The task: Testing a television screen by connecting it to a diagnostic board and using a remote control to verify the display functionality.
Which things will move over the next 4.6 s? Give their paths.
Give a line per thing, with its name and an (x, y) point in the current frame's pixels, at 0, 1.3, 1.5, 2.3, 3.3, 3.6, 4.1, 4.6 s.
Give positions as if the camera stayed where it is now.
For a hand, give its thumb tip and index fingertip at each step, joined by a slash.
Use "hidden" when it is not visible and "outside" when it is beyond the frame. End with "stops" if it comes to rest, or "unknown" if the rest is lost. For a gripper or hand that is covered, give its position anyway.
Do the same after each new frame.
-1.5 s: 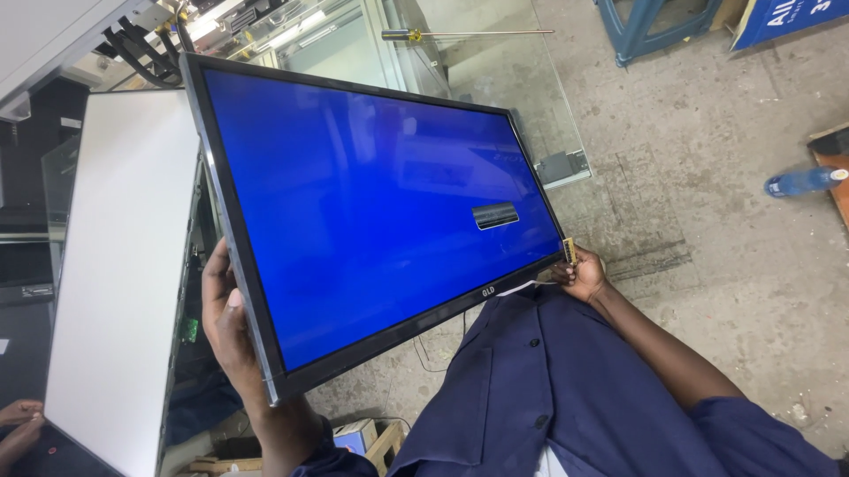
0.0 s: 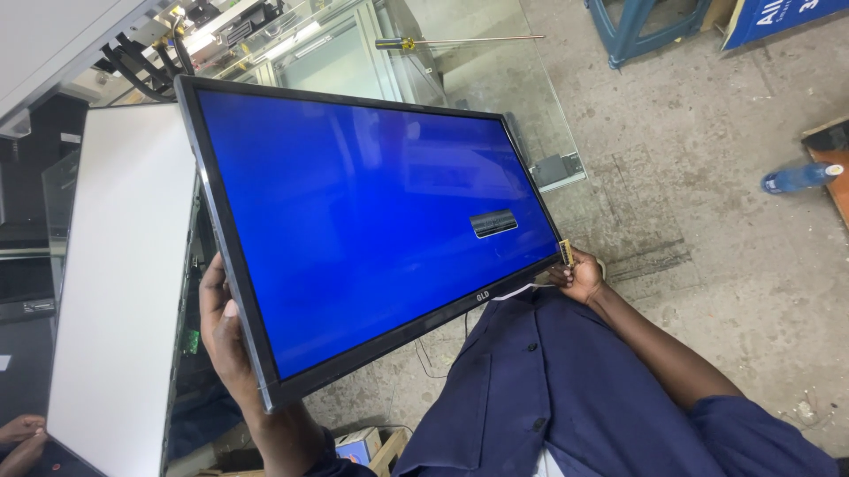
black-framed TV with blue screen: (385, 225) (370, 228) (372, 228) (373, 232) (382, 227) (358, 239) (389, 226) (389, 226)
yellow button board with ribbon cable: (566, 252) (564, 253) (564, 250) (553, 254) (553, 260) (555, 262) (549, 264) (575, 263)
left hand: (245, 312)/(240, 248) (227, 301)/(236, 271) (246, 301)/(247, 321) (295, 287)/(297, 291) (313, 279)/(319, 277) (299, 280)/(302, 273) (386, 173)/(387, 166) (478, 168)/(481, 160)
right hand: (565, 244)/(557, 257) (563, 242)/(565, 259) (568, 236)/(557, 251) (561, 238)/(560, 254) (562, 244)/(556, 257) (566, 244)/(559, 254) (560, 247)/(550, 248) (586, 244)/(569, 246)

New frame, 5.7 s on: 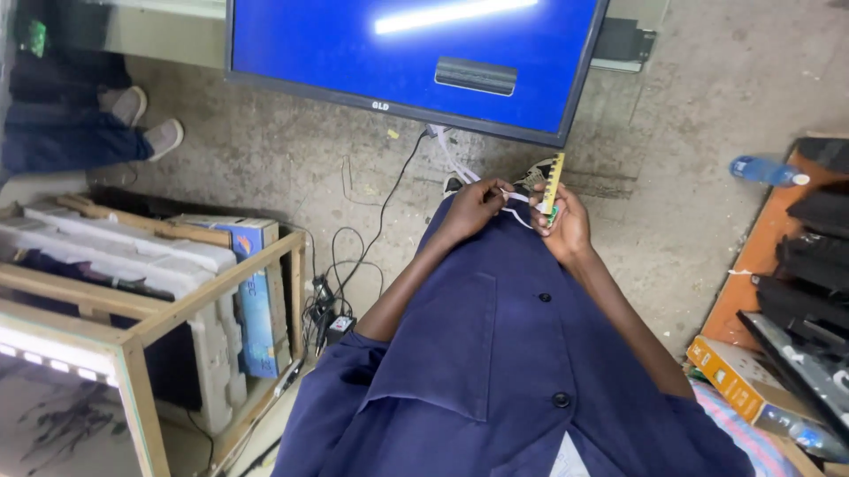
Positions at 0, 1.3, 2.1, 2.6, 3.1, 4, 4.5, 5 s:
yellow button board with ribbon cable: (553, 186) (381, 228) (424, 203) (447, 197) (472, 191) (457, 198) (445, 194) (442, 198)
left hand: (501, 199)/(510, 190) (379, 228)/(378, 233) (425, 184)/(422, 190) unknown
right hand: (559, 185)/(536, 186) (393, 240)/(387, 233) (429, 216)/(423, 214) unknown

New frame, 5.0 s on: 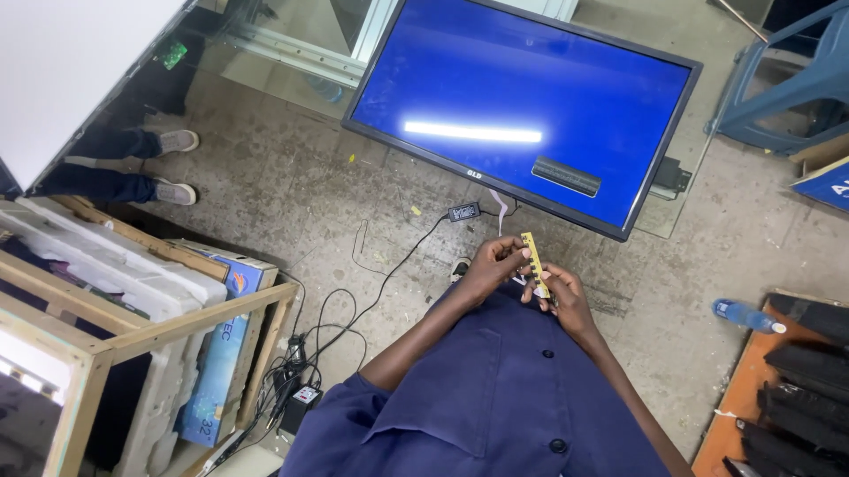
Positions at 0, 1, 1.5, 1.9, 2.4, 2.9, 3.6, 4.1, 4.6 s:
left hand: (530, 252)/(529, 251) (477, 181)/(483, 190) (477, 181)/(485, 189) (480, 183)/(488, 190) (481, 182)/(489, 190) (482, 186)/(488, 193) (523, 236)/(533, 239) (532, 251)/(533, 239) (531, 255)/(529, 239)

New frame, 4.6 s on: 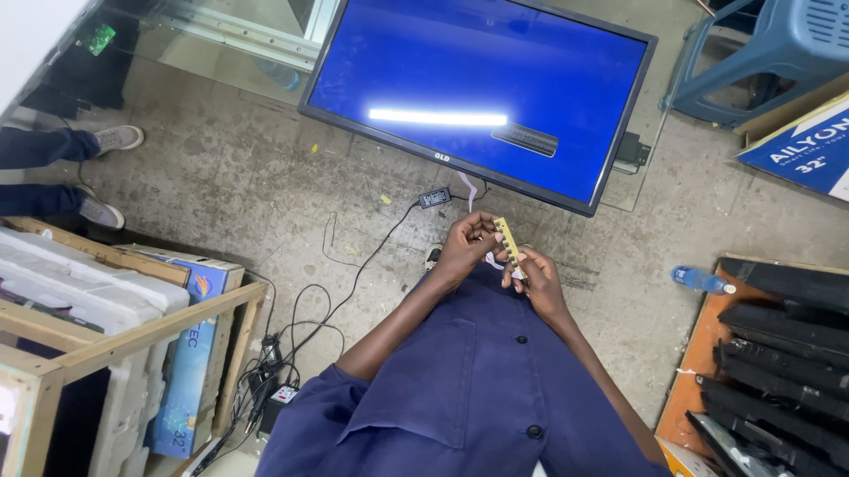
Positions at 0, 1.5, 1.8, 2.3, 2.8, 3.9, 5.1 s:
yellow button board with ribbon cable: (509, 246) (508, 245) (508, 246) (508, 245) (507, 245) (497, 248) (491, 258)
right hand: (516, 257)/(497, 254) (515, 256)/(497, 252) (515, 255)/(497, 253) (515, 255)/(496, 252) (514, 255)/(496, 251) (509, 251)/(487, 251) (564, 236)/(505, 212)

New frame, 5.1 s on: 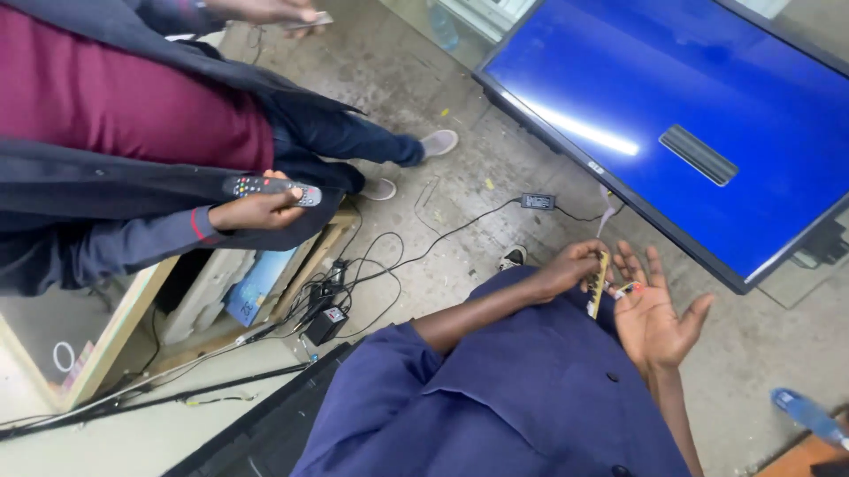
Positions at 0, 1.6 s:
left hand: (601, 265)/(610, 262) (747, 260)/(775, 263)
right hand: (712, 297)/(646, 245) (690, 316)/(660, 284)

